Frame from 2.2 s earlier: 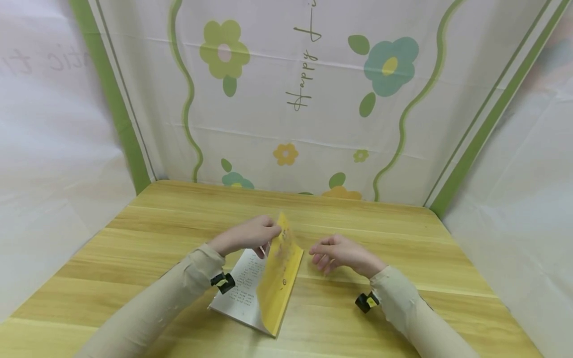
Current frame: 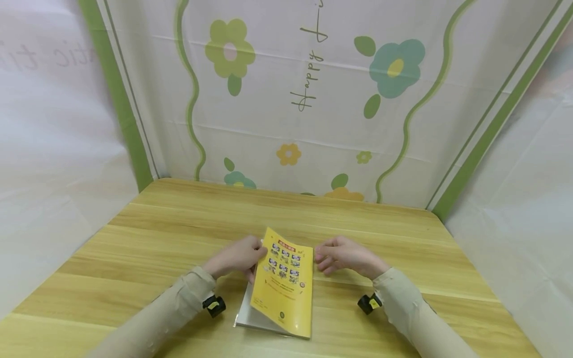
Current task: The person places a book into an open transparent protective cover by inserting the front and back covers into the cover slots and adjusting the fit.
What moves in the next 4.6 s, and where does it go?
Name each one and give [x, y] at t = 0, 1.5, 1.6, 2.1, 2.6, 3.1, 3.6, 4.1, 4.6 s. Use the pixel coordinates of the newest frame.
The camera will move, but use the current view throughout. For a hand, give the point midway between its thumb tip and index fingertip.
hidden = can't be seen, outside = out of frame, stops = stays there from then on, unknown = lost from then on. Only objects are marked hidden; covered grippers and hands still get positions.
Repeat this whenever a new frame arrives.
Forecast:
left hand: [267, 259] [258, 276] [258, 278] [264, 276] [263, 271] [261, 267] stops

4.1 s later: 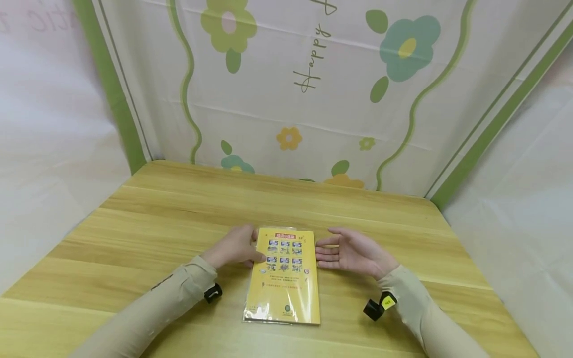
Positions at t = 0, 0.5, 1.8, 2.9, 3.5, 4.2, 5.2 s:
yellow book in clear plastic cover: [283, 273] [283, 275] [292, 269] [296, 266] [298, 263] stops
left hand: [260, 252] [261, 253] [267, 238] [276, 245] [277, 243] [279, 240] [280, 236]

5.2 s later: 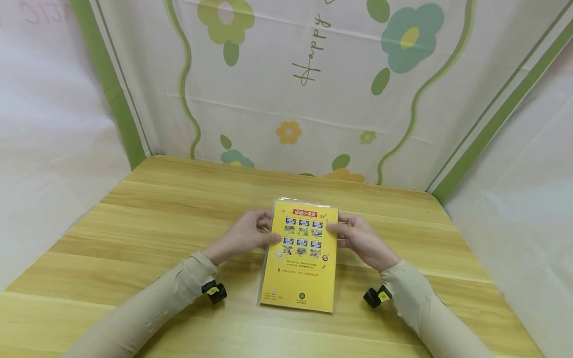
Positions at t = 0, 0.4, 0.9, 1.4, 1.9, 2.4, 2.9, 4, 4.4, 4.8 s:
yellow book in clear plastic cover: [301, 255] [301, 254] [302, 254] [300, 253] [299, 253] [299, 249] [298, 246] [286, 214] [286, 209] [286, 207]
left hand: [280, 231] [281, 230] [281, 229] [278, 222] [279, 220] [284, 227] [288, 228] [300, 241] [294, 237] [287, 233]
right hand: [324, 224] [324, 225] [325, 224] [325, 223] [325, 222] [326, 222] [324, 219] [315, 206] stops

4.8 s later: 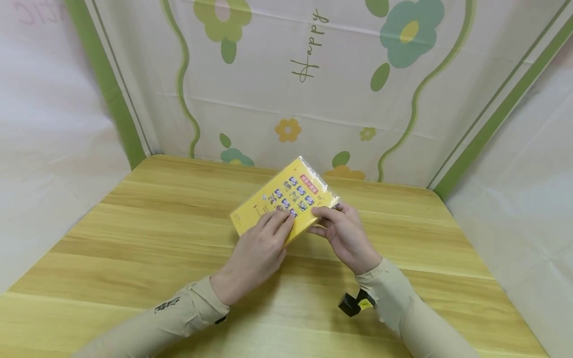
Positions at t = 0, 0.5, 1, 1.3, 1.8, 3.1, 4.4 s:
yellow book in clear plastic cover: [286, 205] [285, 204] [285, 204] [285, 203] [289, 194] [299, 202] [299, 192]
left hand: [286, 231] [285, 225] [284, 224] [283, 222] [276, 208] [279, 204] [278, 198]

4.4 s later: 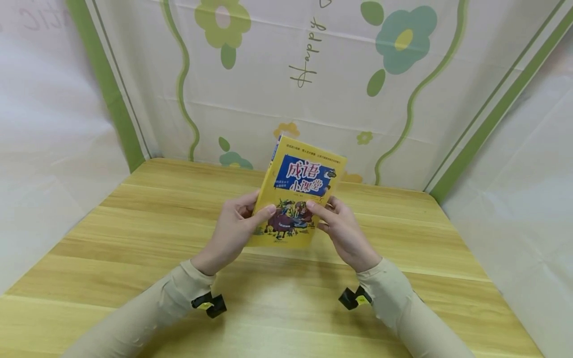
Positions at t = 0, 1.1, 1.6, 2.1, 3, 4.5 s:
yellow book in clear plastic cover: [297, 194] [294, 199] [295, 203] [295, 202] [291, 204] [288, 211]
left hand: [276, 201] [273, 201] [275, 205] [274, 205] [271, 206] [271, 213]
right hand: [310, 198] [311, 200] [313, 200] [314, 201] [314, 206] [312, 213]

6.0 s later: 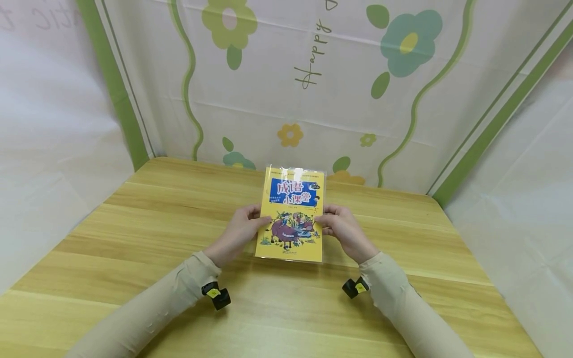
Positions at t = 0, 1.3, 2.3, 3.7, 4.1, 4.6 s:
yellow book in clear plastic cover: [292, 214] [294, 222] [291, 226] [291, 228] stops
left hand: [270, 217] [271, 225] [268, 230] [264, 224] [265, 226] [267, 230]
right hand: [314, 216] [313, 226] [314, 238] [314, 233] [313, 237] [313, 240]

